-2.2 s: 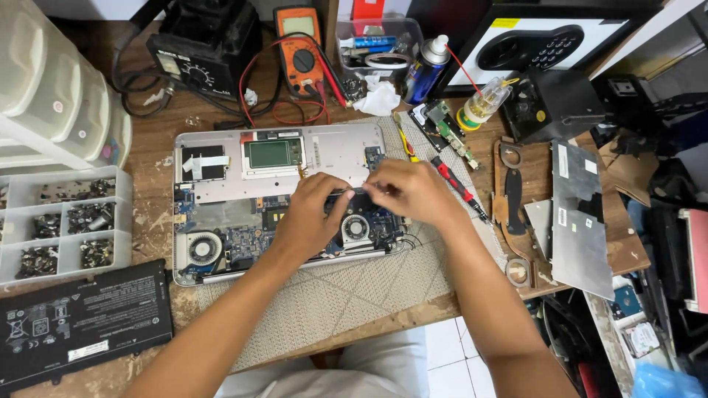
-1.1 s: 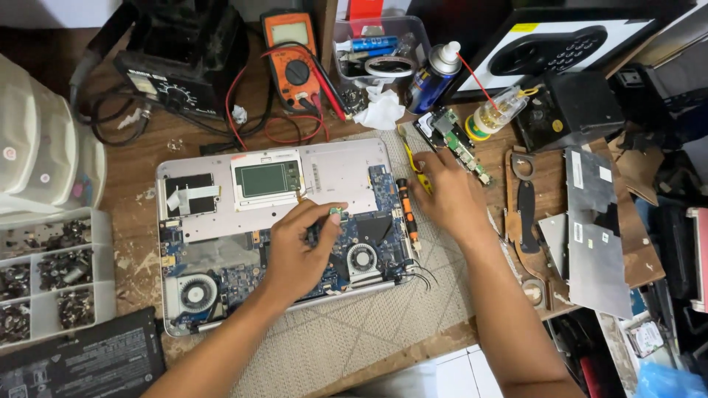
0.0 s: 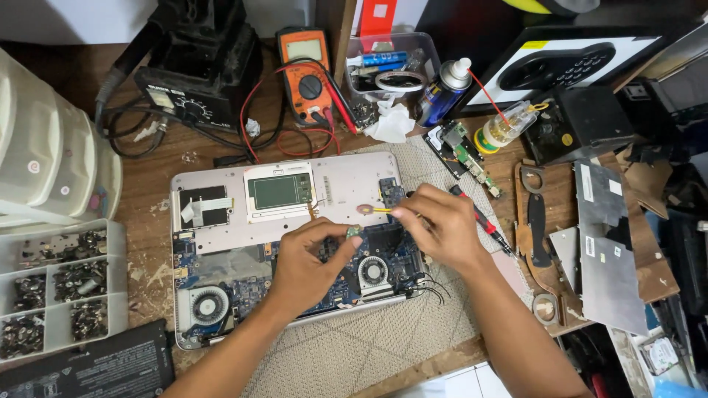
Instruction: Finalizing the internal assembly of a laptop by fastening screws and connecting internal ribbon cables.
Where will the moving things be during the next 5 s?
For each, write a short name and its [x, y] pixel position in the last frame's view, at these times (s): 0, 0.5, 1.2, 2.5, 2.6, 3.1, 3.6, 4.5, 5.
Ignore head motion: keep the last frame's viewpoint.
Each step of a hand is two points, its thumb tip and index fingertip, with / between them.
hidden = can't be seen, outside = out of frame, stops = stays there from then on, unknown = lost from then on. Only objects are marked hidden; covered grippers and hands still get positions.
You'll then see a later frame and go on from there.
yellow-handled small brush: [387, 210] [392, 222] [379, 234] [372, 222] stops
right hand: [394, 210]/[395, 219] [394, 215]/[396, 225] [376, 225]/[384, 234] [382, 218]/[391, 235] [382, 219]/[393, 237] [379, 215]/[392, 239] [386, 211]/[396, 238] stops

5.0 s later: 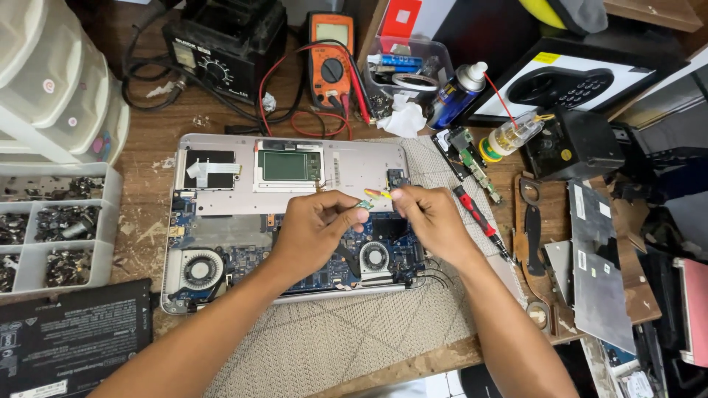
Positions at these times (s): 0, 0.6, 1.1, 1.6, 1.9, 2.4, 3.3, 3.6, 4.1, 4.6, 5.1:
left hand: [364, 212]/[368, 210] [363, 212]/[366, 210] [364, 211]/[364, 206] [363, 211]/[364, 204] [363, 212]/[363, 201] stops
right hand: [395, 192]/[404, 224] [393, 196]/[405, 229] [399, 188]/[407, 223] [392, 191]/[402, 219] [394, 191]/[402, 218] [389, 193]/[399, 222] [392, 192]/[394, 214] [389, 193]/[387, 205] [387, 197]/[380, 201] stops

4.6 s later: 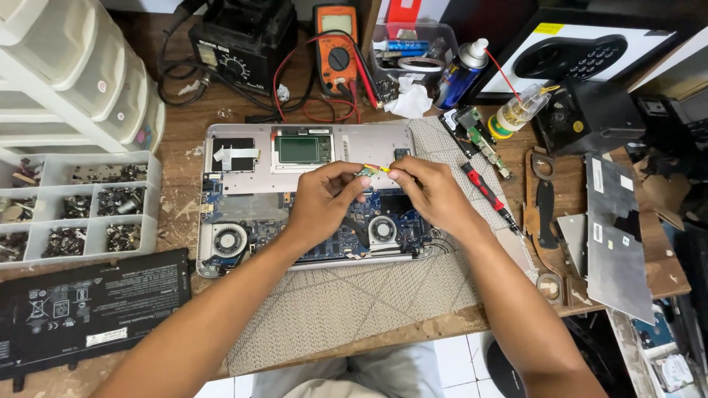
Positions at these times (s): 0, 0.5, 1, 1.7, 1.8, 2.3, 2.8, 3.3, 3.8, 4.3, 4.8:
small green wireless card: [365, 172] [367, 174] [364, 172] [366, 177] [365, 176] [374, 186] [377, 189] [377, 188] [373, 186] [373, 184] [369, 182]
left hand: [365, 182]/[367, 173] [366, 179]/[368, 172] [363, 178]/[365, 171] [365, 183]/[365, 176] [365, 183]/[366, 176] [374, 193]/[376, 189] [375, 194]/[380, 192] [373, 193]/[378, 192] [371, 192]/[376, 192] [369, 191]/[372, 191] [369, 189]/[373, 184]
right hand: [392, 172]/[386, 178] [391, 171]/[387, 178] [390, 169]/[386, 178] [387, 172]/[379, 171] [387, 171]/[377, 166] [398, 171]/[385, 167] [396, 178]/[383, 175] [396, 177]/[382, 180] [399, 172]/[386, 175] [399, 170]/[386, 174] [388, 179]/[389, 182]

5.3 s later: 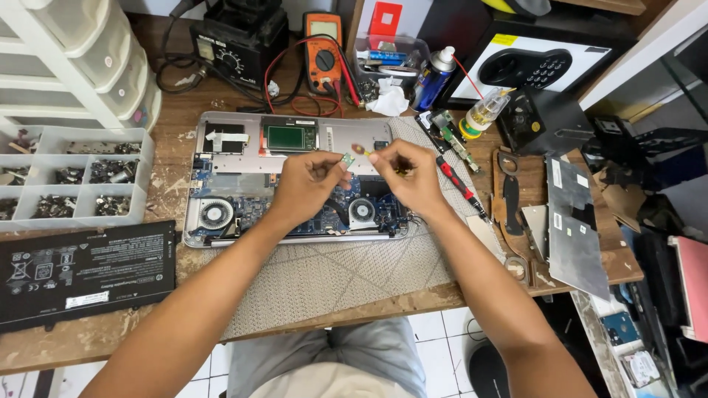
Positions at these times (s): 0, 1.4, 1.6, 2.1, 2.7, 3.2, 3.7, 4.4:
left hand: [347, 166]/[351, 159] [352, 172]/[347, 165] [353, 172]/[346, 168] [354, 177]/[345, 163] [349, 173]/[343, 153] stops
right hand: [371, 159]/[371, 164] [371, 164]/[372, 169] [370, 166]/[372, 172] [367, 166]/[369, 171] [365, 167]/[376, 177] [366, 165]/[377, 179] [366, 166]/[377, 179] [370, 166]/[382, 177]

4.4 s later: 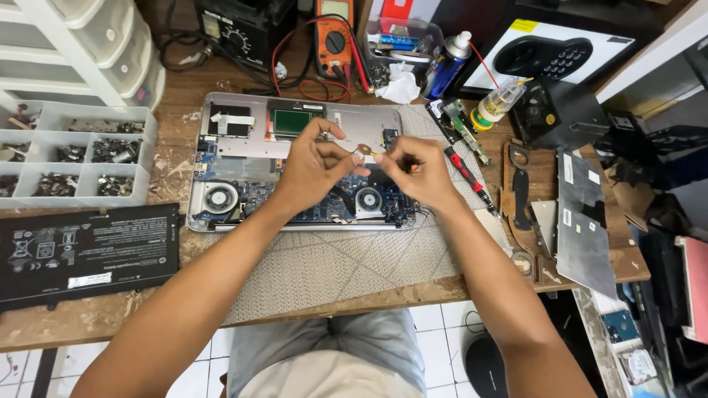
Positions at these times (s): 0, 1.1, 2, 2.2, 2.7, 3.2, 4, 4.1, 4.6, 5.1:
small green wireless card: [361, 157] [365, 161] [360, 158] [366, 171] [364, 156] [355, 154] [356, 155] [362, 164] [361, 153] [357, 150]
yellow-handled small brush: [372, 153] [368, 149] [383, 163] [371, 153] [384, 158] [383, 159] [379, 162] [376, 162] [386, 150] [388, 156]
left hand: [356, 163]/[346, 140] [362, 171]/[353, 139] [358, 166]/[349, 134] [364, 179]/[358, 143] [359, 163]/[360, 148] [349, 159]/[346, 123] [364, 163]/[343, 142] [369, 172]/[347, 148] [364, 159]/[352, 151] [358, 160]/[357, 142]

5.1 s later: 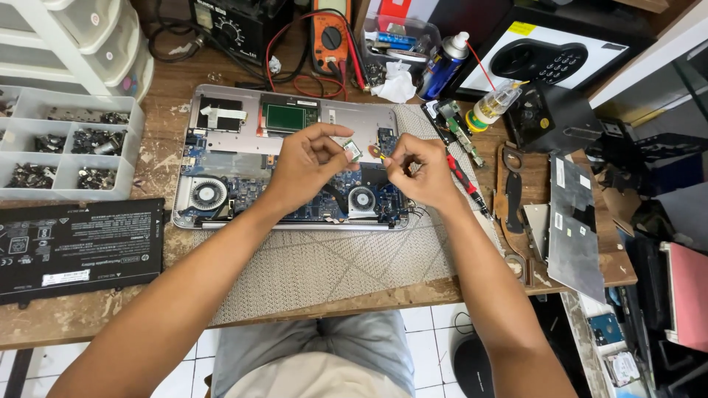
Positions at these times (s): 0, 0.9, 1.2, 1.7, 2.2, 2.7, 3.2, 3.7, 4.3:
small green wireless card: [352, 149] [358, 163] [360, 166] [359, 164] [358, 166] [349, 162] [351, 153] [358, 165] [357, 164]
yellow-handled small brush: [383, 156] [379, 166] [384, 157] [383, 166] [380, 168] [376, 146] [382, 155] [373, 148] [368, 161]
left hand: [353, 159]/[351, 141] [359, 168]/[358, 155] [360, 174]/[360, 159] [358, 172]/[358, 159] [357, 173]/[358, 161] [352, 165]/[355, 158] [354, 158]/[358, 152] [363, 175]/[361, 164] [362, 176]/[361, 157]
right hand: [383, 159]/[394, 169] [382, 166]/[392, 175] [383, 160]/[392, 171] [382, 168]/[392, 177] [379, 170]/[389, 180] [378, 149]/[379, 159] [381, 155]/[388, 170] [375, 156]/[383, 170] [370, 163]/[380, 174]

